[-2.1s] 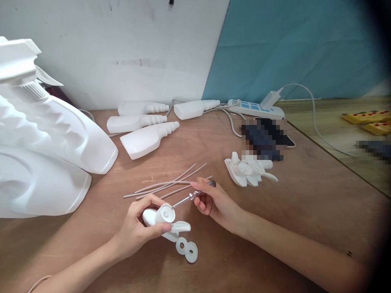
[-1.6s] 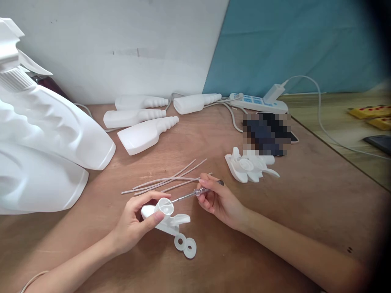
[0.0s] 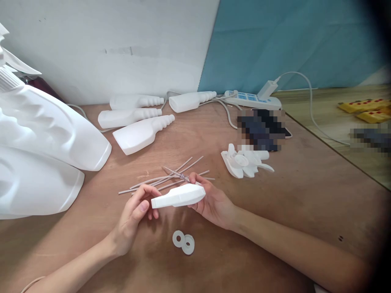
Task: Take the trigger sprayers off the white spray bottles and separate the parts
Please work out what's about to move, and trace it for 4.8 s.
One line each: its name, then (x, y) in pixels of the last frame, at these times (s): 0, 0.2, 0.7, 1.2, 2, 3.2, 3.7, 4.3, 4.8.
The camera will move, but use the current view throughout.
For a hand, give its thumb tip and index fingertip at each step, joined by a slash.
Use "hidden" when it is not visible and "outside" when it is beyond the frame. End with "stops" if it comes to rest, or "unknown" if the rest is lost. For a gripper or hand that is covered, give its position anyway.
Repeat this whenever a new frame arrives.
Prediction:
white trigger sprayer head: (180, 196) (171, 201) (146, 185) (150, 188) (156, 193) (219, 159) (223, 165) stops
clear-handled screwdriver: (185, 178) (186, 181) (186, 194) (183, 194) (178, 188) stops
white ring gasket: hidden hidden (188, 206) (183, 213) (183, 213) (183, 213) (183, 213) hidden hidden
white ring gasket: (178, 238) (178, 238) (178, 238) (178, 238) (178, 238) (180, 235) (176, 230) (171, 216) (171, 219)
left hand: (149, 198)/(158, 199) (152, 206)/(160, 198) (140, 189)/(151, 199) unknown
right hand: (198, 186)/(196, 183) (191, 194)/(194, 188) (190, 212)/(184, 205) (190, 216)/(180, 213) (190, 203)/(183, 198) (216, 160)/(218, 157) (199, 196)/(195, 194) (179, 220)/(174, 214) (181, 221)/(174, 219)

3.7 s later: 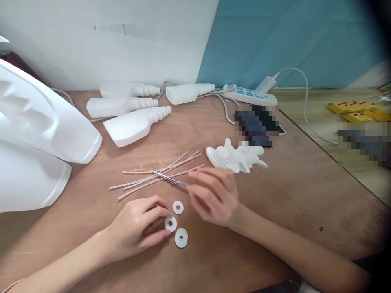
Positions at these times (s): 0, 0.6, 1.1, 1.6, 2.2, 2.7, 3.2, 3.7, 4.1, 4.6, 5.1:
white ring gasket: (170, 224) (165, 211) (165, 214) (167, 215) (166, 215) (166, 215) (166, 213) (168, 223) hidden hidden hidden
left hand: (167, 227)/(173, 218) (162, 217)/(162, 212) (163, 218)/(162, 218) (162, 221)/(155, 224) (165, 220)/(160, 215) (165, 220)/(156, 220) (164, 217)/(155, 219) (164, 212)/(161, 214) (144, 203)/(145, 195) (156, 196)/(153, 174) (152, 188)/(153, 172)
right hand: (194, 190)/(190, 189) (173, 214)/(168, 209) (176, 216)/(169, 213) (179, 221)/(169, 218) unknown

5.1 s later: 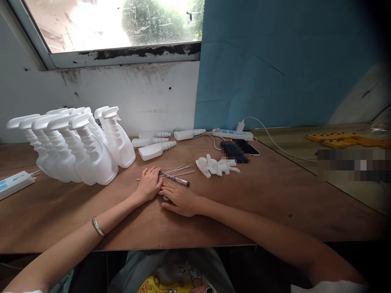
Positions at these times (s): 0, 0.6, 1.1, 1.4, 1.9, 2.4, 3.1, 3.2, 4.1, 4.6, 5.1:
clear-handled screwdriver: (177, 180) (173, 181) (170, 180) (170, 181) (170, 185) stops
white spray bottle: (122, 145) (122, 145) (122, 145) (122, 145) (122, 145) (123, 143) (124, 143) (124, 143) (129, 144) (136, 145) (160, 150)
white trigger sprayer head: (110, 113) (110, 113) (110, 113) (110, 113) (110, 113) (110, 113) (113, 112) (113, 112) (119, 112) (144, 114) (192, 134)
left hand: (161, 176)/(162, 169) (161, 179)/(161, 171) (160, 180)/(165, 172) (162, 182)/(166, 179) (155, 172)/(157, 170) (136, 162)/(132, 155) (138, 164)/(132, 157) (138, 165)/(132, 158) (140, 164)/(135, 158) (141, 164)/(138, 160) (146, 163)/(148, 164)
right hand: (163, 202)/(159, 193) (180, 183)/(172, 180) (177, 184)/(171, 180) (176, 185)/(171, 182) (177, 185)/(171, 184) (177, 185)/(171, 184) (177, 185)/(171, 184) (177, 185)/(171, 185) (176, 185)/(171, 184) (177, 185)/(171, 182) (183, 167)/(201, 147)

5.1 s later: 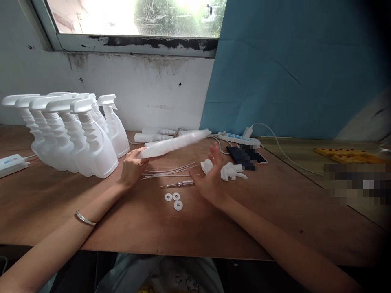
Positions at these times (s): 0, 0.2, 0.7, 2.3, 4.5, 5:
white spray bottle: (164, 147) (169, 155) (160, 152) (157, 160) hidden (195, 144)
white trigger sprayer head: (200, 134) (210, 155) (210, 167) (204, 165) (228, 158) (200, 171)
thin white dip tube: hidden hidden hidden hidden (197, 106) (153, 133)
left hand: (150, 159)/(151, 161) (153, 162)/(152, 166) (141, 160)/(147, 157) (139, 148)/(146, 150) unknown
right hand: (191, 168)/(214, 148) (198, 161)/(209, 145) (199, 165)/(202, 161) (194, 165)/(200, 163) (220, 158)/(215, 160) (192, 176)/(197, 169)

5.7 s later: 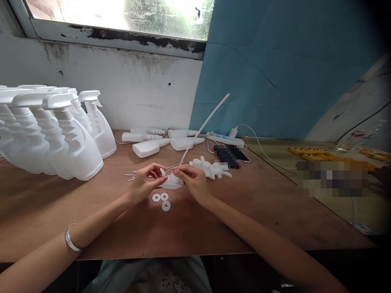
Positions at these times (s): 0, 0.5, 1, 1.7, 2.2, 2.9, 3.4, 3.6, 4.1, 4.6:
clear-handled screwdriver: (171, 184) (171, 184) (171, 184) (171, 184) (171, 184) (167, 172) (170, 172) (169, 175) (171, 176) (177, 172)
white trigger sprayer head: (171, 181) (164, 186) (168, 188) (168, 190) (165, 180) (147, 164) (151, 169) (151, 170) (154, 173) (155, 174)
thin white dip tube: (202, 129) (234, 154) (235, 152) (160, 144) (166, 169) hidden hidden hidden hidden hidden
white ring gasket: hidden hidden hidden (172, 190) (168, 179) (150, 162) (154, 167) (155, 168) (157, 172) (158, 173)
left hand: (168, 177)/(166, 172) (176, 192)/(175, 179) (179, 193)/(178, 183) (174, 199)/(175, 187) (171, 188)/(171, 177) (155, 168)/(153, 159) (157, 171)/(157, 162) (157, 172)/(158, 163) (157, 177)/(160, 168) (158, 179)/(161, 171)
right hand: (176, 170)/(173, 172) (171, 180)/(171, 179) (175, 176)/(176, 179) (181, 167)/(184, 169) (182, 171)/(181, 167) (177, 173)/(176, 170) (177, 174)/(174, 171) (173, 178)/(173, 175) (174, 178)/(175, 179) (179, 170)/(182, 170)

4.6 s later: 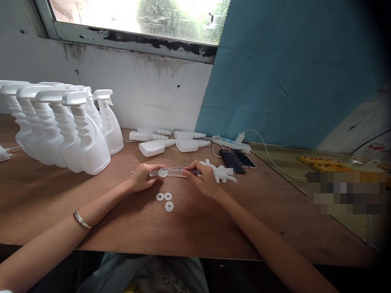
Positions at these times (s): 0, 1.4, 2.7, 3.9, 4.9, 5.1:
clear-handled screwdriver: (185, 172) (182, 181) (166, 180) stops
white trigger sprayer head: (160, 173) (162, 187) (169, 175) (193, 167) (192, 166) (189, 167)
white ring gasket: (163, 173) (164, 189) (163, 196) stops
left hand: (163, 178)/(167, 170) (156, 186)/(171, 187) (171, 179)/(169, 166) unknown
right hand: (184, 170)/(187, 171) (182, 180)/(185, 181) (173, 186)/(170, 170) (192, 171)/(194, 164) (191, 170)/(195, 165) (188, 171)/(194, 165)

